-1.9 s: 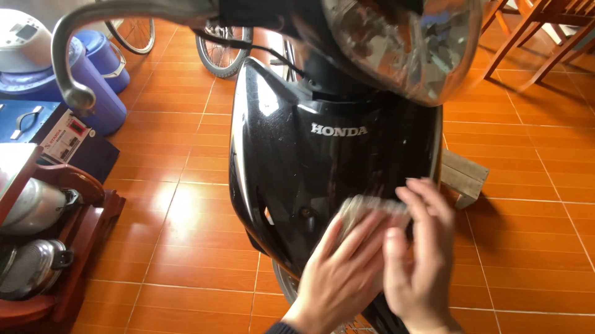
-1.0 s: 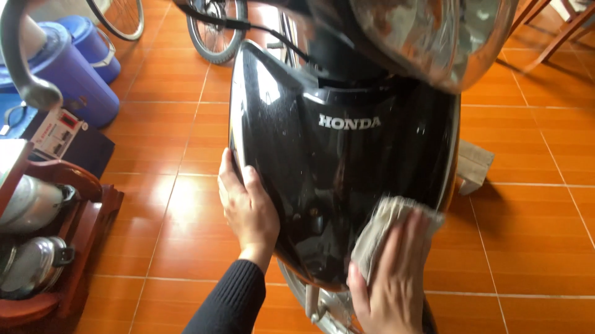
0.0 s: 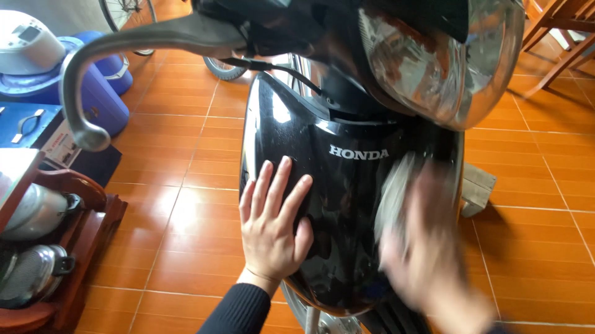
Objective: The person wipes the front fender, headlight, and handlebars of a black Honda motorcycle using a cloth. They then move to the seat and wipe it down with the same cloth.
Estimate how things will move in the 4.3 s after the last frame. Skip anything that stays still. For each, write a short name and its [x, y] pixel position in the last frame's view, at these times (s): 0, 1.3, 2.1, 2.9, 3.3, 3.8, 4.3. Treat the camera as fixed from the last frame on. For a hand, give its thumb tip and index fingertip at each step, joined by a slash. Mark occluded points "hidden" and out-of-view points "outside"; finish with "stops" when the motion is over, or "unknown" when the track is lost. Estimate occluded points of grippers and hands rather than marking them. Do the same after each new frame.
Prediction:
beige cleaning cloth: [403, 199] [405, 278] [384, 203] [443, 165] [316, 169] [324, 186] [323, 182]
left hand: [305, 218]/[309, 177] [304, 218]/[308, 175] [302, 219]/[308, 176] [298, 219]/[306, 178] [292, 218]/[285, 174] [286, 218]/[276, 171] [369, 221]/[330, 171]
right hand: [387, 234]/[414, 183] [374, 276]/[419, 251] [357, 235]/[385, 190] [432, 165]/[458, 124] [298, 224]/[299, 160] [385, 202]/[393, 158] [387, 203]/[392, 156]

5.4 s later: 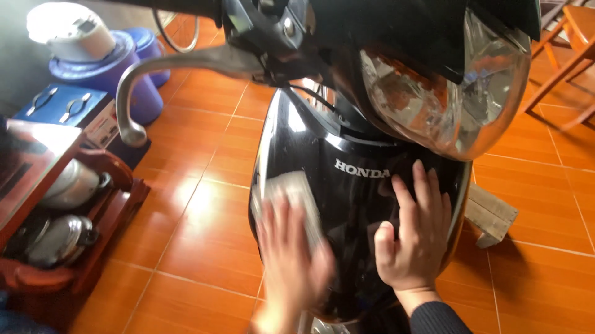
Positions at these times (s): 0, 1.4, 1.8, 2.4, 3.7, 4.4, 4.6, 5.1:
beige cleaning cloth: [288, 209] [303, 219] [276, 159] outside outside outside outside outside
left hand: [325, 250]/[300, 208] [335, 251]/[318, 219] [406, 194]/[367, 129] outside outside [537, 9]/outside outside outside
right hand: [386, 225]/[397, 181] [387, 220]/[397, 179] [384, 223]/[397, 184] [465, 113]/outside [513, 91]/outside [525, 89]/outside [525, 96]/outside [514, 97]/outside

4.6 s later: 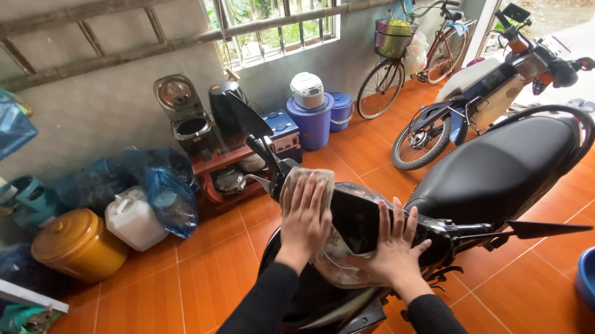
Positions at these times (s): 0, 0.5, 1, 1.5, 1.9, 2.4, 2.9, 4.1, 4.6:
beige cleaning cloth: [308, 187] [303, 178] [302, 174] [306, 178] [302, 172] [301, 204] [303, 209] [295, 179] [302, 189]
left hand: [326, 209]/[322, 181] [323, 199]/[322, 174] [327, 189]/[327, 173] [326, 198]/[325, 175] [325, 181]/[323, 185] [324, 227]/[318, 200] [326, 227]/[319, 200] [317, 197]/[310, 174] [325, 212]/[316, 186]
right hand: [339, 262]/[385, 199] [342, 261]/[392, 202] [344, 261]/[393, 203] [345, 261]/[393, 203] [344, 259]/[392, 203] [346, 262]/[393, 203] [345, 260]/[393, 203] [352, 266]/[397, 205] [352, 264]/[397, 205]

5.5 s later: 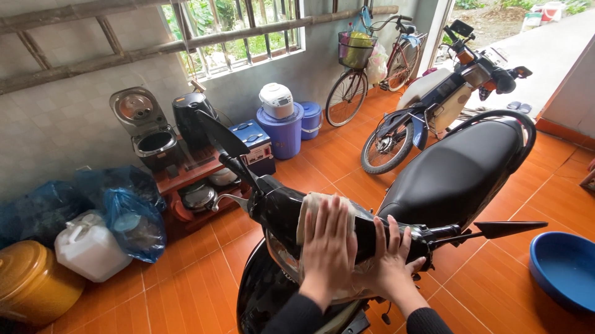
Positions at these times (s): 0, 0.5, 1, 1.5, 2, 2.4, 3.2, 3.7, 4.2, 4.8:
beige cleaning cloth: [325, 215] [330, 223] [316, 225] [284, 226] [311, 229] [337, 221] [371, 226] [382, 235] [373, 235] [401, 257]
left hand: [353, 238]/[347, 206] [353, 254]/[349, 224] [332, 254]/[331, 225] [311, 256]/[299, 226] [339, 261]/[326, 227] [357, 257]/[358, 224] [247, 207]/[243, 205] stops
right hand: [349, 282]/[379, 218] [345, 277]/[377, 217] [341, 281]/[378, 218] [340, 280]/[378, 217] [341, 281]/[378, 218] [351, 279]/[380, 219] [357, 229]/[377, 203] [345, 252]/[382, 225] [342, 254]/[371, 228] [377, 268]/[389, 250]

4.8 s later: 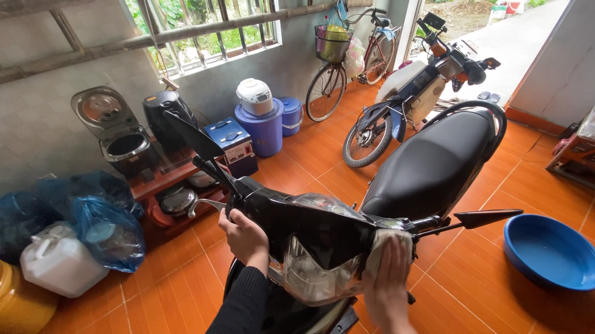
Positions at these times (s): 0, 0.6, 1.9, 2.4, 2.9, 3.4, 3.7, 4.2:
beige cleaning cloth: [390, 252] [384, 223] [382, 220] [391, 228] [392, 231] [391, 243] [387, 223] [392, 229]
right hand: [367, 266]/[378, 247] [376, 235]/[389, 217] [381, 235]/[379, 216] [374, 243]/[391, 219] [371, 244]/[395, 223] [349, 256]/[384, 238] [369, 240]/[394, 216] [365, 245]/[395, 223]

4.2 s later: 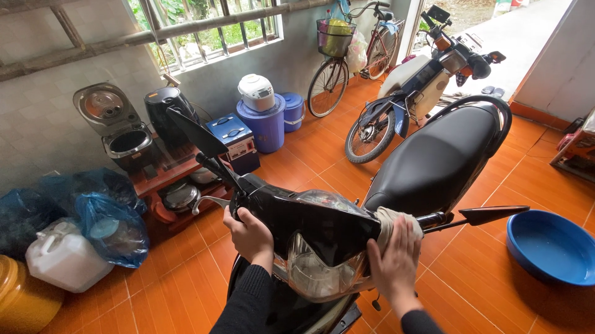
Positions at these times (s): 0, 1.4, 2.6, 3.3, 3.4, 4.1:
beige cleaning cloth: [396, 227] [402, 232] [397, 238] [397, 225] [393, 222] [387, 217]
right hand: [369, 244]/[399, 221] [378, 256]/[397, 231] [377, 250]/[386, 230] [381, 238]/[393, 215] [387, 234]/[394, 213] [385, 230]/[389, 213]

